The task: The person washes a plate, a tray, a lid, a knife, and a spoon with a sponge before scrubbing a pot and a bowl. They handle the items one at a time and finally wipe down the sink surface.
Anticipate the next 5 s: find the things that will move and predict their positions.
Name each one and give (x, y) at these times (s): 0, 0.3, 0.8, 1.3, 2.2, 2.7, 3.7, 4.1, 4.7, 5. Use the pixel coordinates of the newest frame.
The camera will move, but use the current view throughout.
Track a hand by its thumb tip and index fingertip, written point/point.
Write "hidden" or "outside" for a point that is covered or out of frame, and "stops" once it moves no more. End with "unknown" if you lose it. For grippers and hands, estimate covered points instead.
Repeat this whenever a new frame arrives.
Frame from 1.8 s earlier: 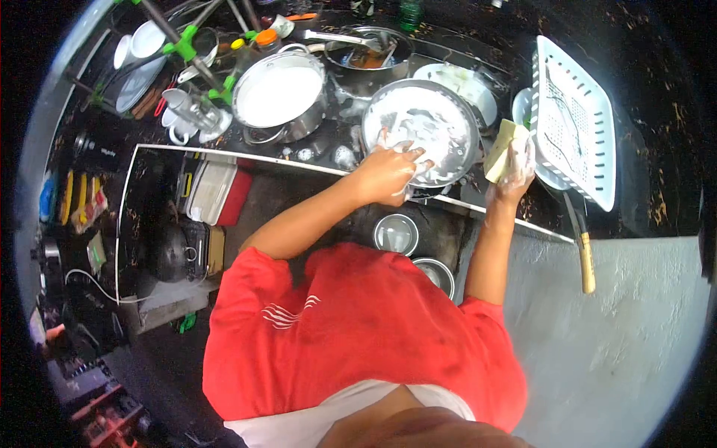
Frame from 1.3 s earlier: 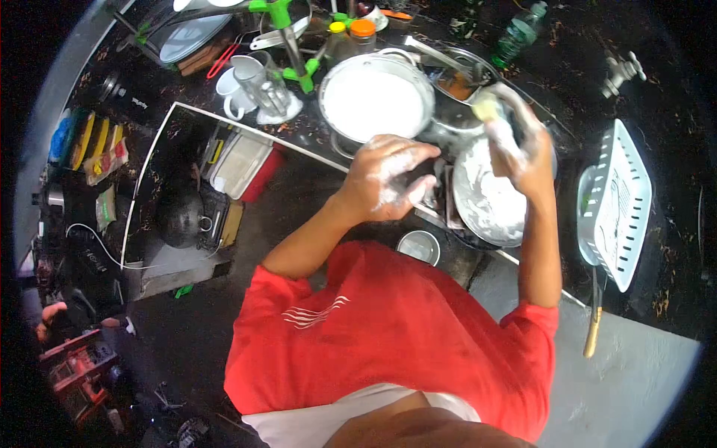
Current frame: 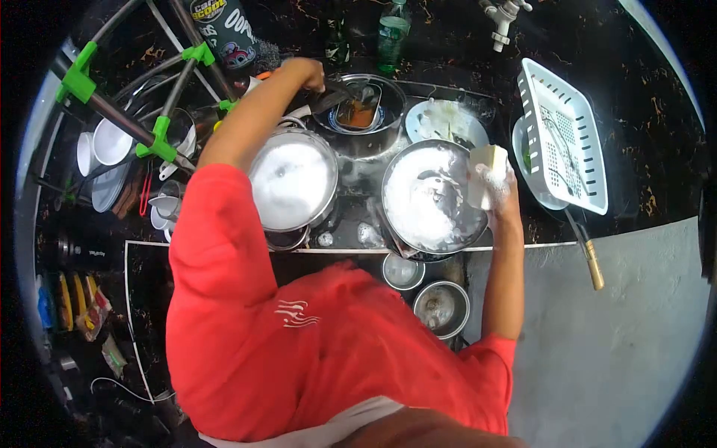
yellow and green sponge: (486, 176) (490, 148) (452, 96) (465, 104) (449, 102) (452, 99) (497, 167) (516, 177) (266, 190) (274, 191)
metal tongs: (334, 85) (356, 43) (418, 129) (417, 104) (422, 122) (435, 156) (432, 206) stops
left hand: (320, 91)/(312, 82) (325, 63)/(304, 41) (402, 147)/(384, 142) (422, 136)/(399, 148) (408, 124)/(435, 155) (425, 152)/(428, 193) (419, 231)/(400, 197) (409, 202)/(397, 162) (226, 128)/(213, 115) (233, 105)/(223, 93)
right hand: (480, 165)/(482, 154) (502, 141)/(491, 131) (446, 121)/(446, 100) (466, 114)/(466, 102) (452, 103)/(456, 92) (452, 106)/(454, 88) (513, 172)/(510, 157) (531, 185)/(532, 171) (282, 194)/(274, 186) (280, 202)/(277, 193)

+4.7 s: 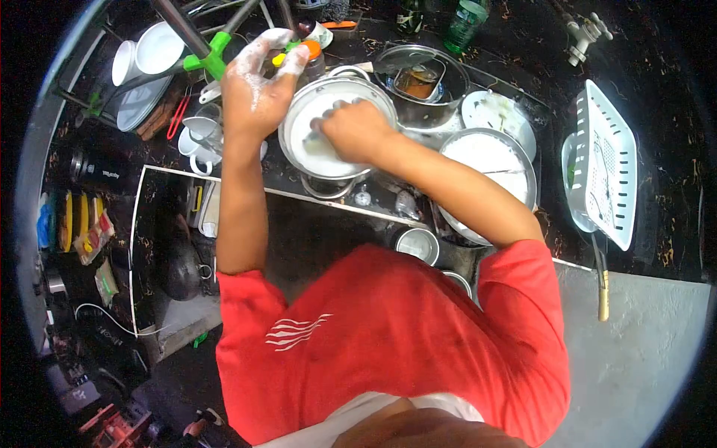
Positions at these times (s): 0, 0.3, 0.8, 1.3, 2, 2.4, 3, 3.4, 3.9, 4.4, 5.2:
yellow and green sponge: (319, 132) (326, 135) (501, 97) (536, 137) (510, 70) (531, 114) (520, 96) (535, 104) (553, 153) (515, 126) (528, 85)
white-handled knife: (372, 66) (372, 66) (372, 66) (390, 57) (489, 65) (517, 113) (503, 103) (495, 104) (488, 109) (480, 101) (461, 93)
left hand: (303, 52)/(290, 36) (317, 31)/(307, 18) (356, 54)/(353, 42) (357, 61)/(352, 55) (472, 77)/(462, 69) (472, 109)/(480, 100) (447, 91)/(458, 88) (426, 100)/(438, 98) (415, 96)/(426, 93) (403, 98)/(413, 91) (370, 120)/(387, 101)
right hand: (336, 139)/(328, 130) (331, 148)/(329, 138) (530, 110)/(530, 101) (552, 156)/(555, 152) (511, 99)/(513, 80) (532, 120)/(535, 95) (520, 97)/(521, 90) (538, 106)/(543, 89) (573, 150)/(575, 145) (532, 122)/(535, 114) (535, 89)/(537, 85)

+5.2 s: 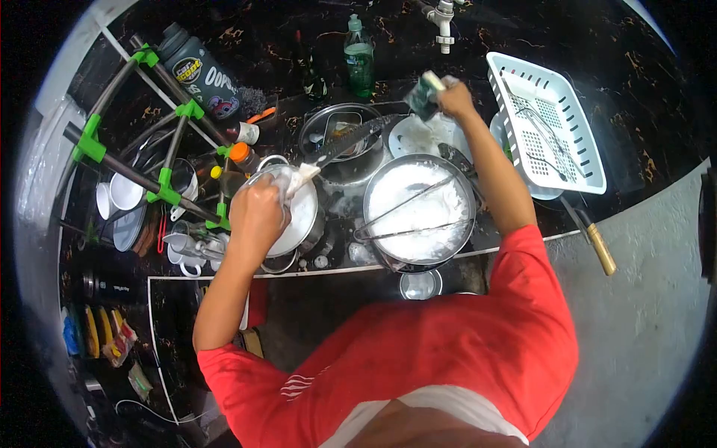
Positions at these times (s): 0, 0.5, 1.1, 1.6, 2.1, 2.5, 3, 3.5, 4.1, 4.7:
yellow and green sponge: (426, 95) (389, 128) (390, 146) (399, 153) (404, 158) (399, 156) (450, 140) (471, 203) (473, 213) (482, 222)
white-handled knife: (336, 149) (360, 163) (368, 167) (377, 174) (380, 176) (380, 175) (362, 182) (290, 198) (248, 256) (247, 224)
left hand: (277, 204)/(283, 184) (318, 185)/(321, 169) (346, 183)/(334, 164) (355, 186)/(347, 167) (344, 189)/(339, 181) (362, 193)/(353, 173) (335, 207)/(328, 185) (290, 237)/(277, 221) (274, 305)/(255, 302) (270, 283)/(253, 281)
right hand: (432, 96)/(436, 89) (411, 124)/(414, 110) (411, 151)/(398, 128) (410, 182)/(406, 134) (411, 179)/(408, 148) (417, 164)/(396, 140) (459, 148)/(447, 121) (463, 209)/(467, 184) (467, 223)/(475, 194) (471, 223)/(482, 200)

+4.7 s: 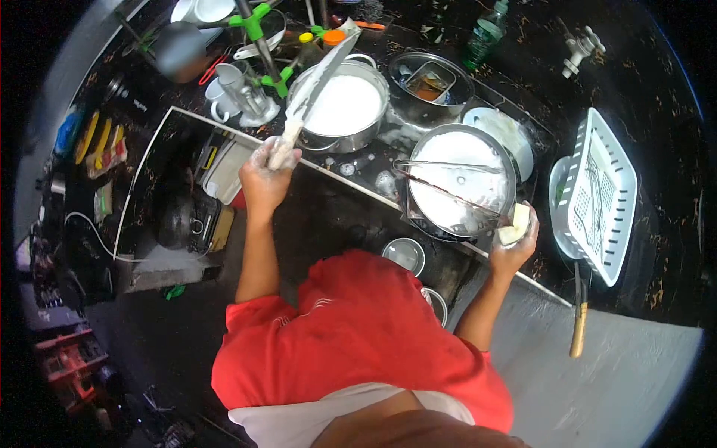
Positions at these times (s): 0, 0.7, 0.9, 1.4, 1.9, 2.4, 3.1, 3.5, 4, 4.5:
yellow and green sponge: (514, 224) (511, 219) (514, 233) (513, 239) (491, 222) (511, 263) (512, 269) (511, 231) (472, 190) (453, 187)
white-handled knife: (314, 87) (370, 30) (386, 28) (394, 39) hidden hidden (392, 50) stops
left hand: (297, 153)/(280, 143) (353, 49)/(341, 40) (375, 40)/(368, 29) (370, 49)/(363, 42) (436, 49)/(430, 38) (477, 60)/(470, 47) (379, 202)/(373, 193) (421, 201)/(419, 194) (462, 191)/(450, 156) (451, 193)/(435, 161)
right hand: (505, 218)/(526, 206) (499, 211)/(521, 198) (503, 224)/(528, 213) (507, 233)/(530, 220) (480, 223)/(506, 197) (501, 252)/(529, 249) (507, 270)/(516, 259) (516, 227)/(528, 222) (493, 220)/(499, 209) (518, 204)/(522, 199)

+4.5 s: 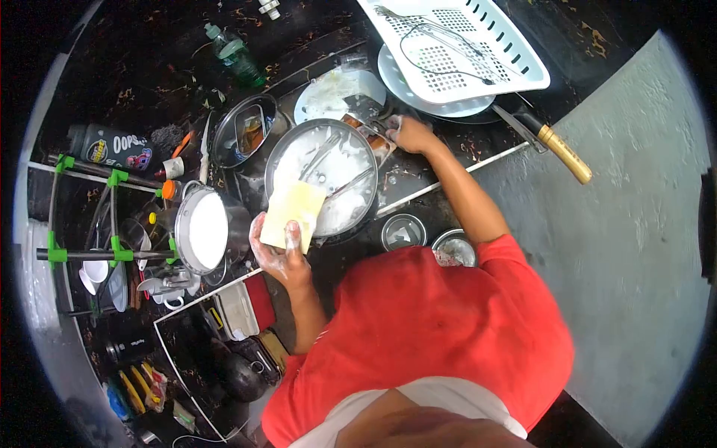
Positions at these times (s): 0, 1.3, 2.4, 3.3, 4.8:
yellow and green sponge: (292, 215) (330, 157) (341, 107) (270, 87) (276, 141)
broad dark-handled knife: (373, 114) (310, 110) (255, 146) (291, 152) (262, 127)
left hand: (292, 224)/(263, 216) (306, 174)/(319, 154) (267, 218)/(235, 189) (290, 225)/(281, 185) (263, 216)/(259, 179)
right hand: (389, 132)/(390, 121) (356, 177)/(358, 160) (335, 120)/(358, 91) (280, 107)/(268, 94) (289, 141)/(262, 151)

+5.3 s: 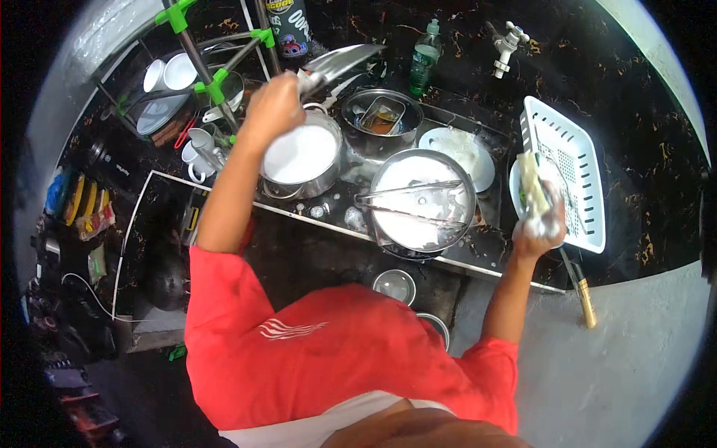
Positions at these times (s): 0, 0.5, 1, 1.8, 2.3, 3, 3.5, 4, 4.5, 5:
yellow and green sponge: (533, 187) (459, 260) (453, 269) (473, 269) (464, 251) (378, 170) (374, 166) (380, 166) (382, 166) (385, 176)
broad dark-handled knife: (334, 66) (348, 79) (337, 84) stops
left hand: (292, 101)/(297, 87) (326, 84)/(327, 76) (323, 100)/(324, 89) (401, 94)/(397, 81) (380, 196)/(377, 186) (372, 186)/(366, 168) (366, 179)/(362, 164) (370, 179)/(366, 164) (374, 180)/(369, 164) (375, 191)/(369, 174)
right hand: (534, 196)/(546, 181) (462, 270)/(471, 256) (452, 275)/(461, 265) (481, 275)/(490, 267) (472, 257)/(484, 248) (462, 117)/(470, 112) (448, 159)/(453, 156) (449, 143)/(454, 146) (436, 145)/(442, 153) (433, 140)/(438, 149)

